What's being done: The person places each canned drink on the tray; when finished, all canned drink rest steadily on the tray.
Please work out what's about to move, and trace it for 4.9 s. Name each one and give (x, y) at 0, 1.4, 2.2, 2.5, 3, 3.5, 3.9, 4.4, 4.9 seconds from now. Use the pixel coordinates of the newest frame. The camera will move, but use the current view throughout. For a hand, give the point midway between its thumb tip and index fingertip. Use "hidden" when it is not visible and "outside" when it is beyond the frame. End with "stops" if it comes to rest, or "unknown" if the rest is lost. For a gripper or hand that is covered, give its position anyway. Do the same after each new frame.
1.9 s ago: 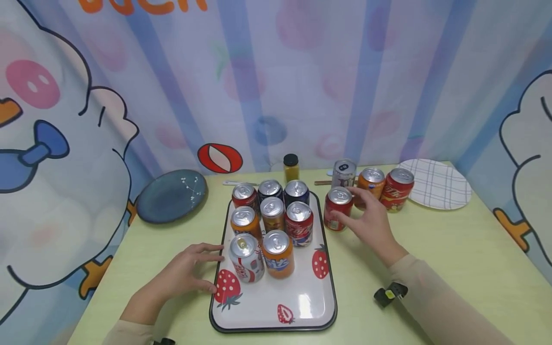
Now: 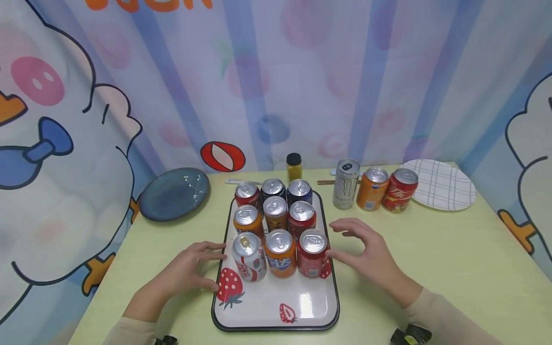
red and gold cola can: (399, 191) (401, 193) (366, 252) (326, 277) (267, 294) (253, 293) stops
right hand: (325, 232) (395, 184) (359, 241) (322, 267) (265, 281) (252, 281) (264, 278) (331, 211) (365, 179)

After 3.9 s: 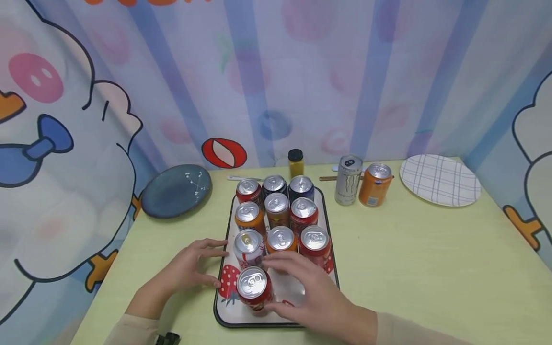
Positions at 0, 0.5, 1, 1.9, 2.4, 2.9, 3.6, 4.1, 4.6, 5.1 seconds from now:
orange soda can: (375, 185) (375, 185) (375, 185) (374, 199) (364, 241) (319, 282) (291, 292) stops
right hand: (265, 275) (334, 208) (368, 176) (368, 188) (356, 228) (312, 269) (286, 278) (322, 233) (352, 168) (345, 169)

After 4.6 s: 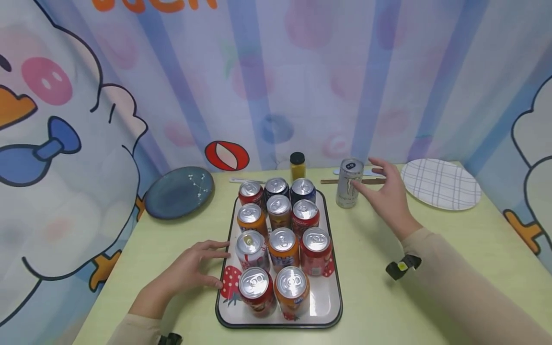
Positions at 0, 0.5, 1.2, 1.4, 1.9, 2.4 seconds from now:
tall silver can: (349, 183) (349, 183) (356, 212) (357, 231) (334, 269) (322, 279)
right hand: (353, 171) (346, 172) (353, 200) (353, 218) (334, 256) (320, 267)

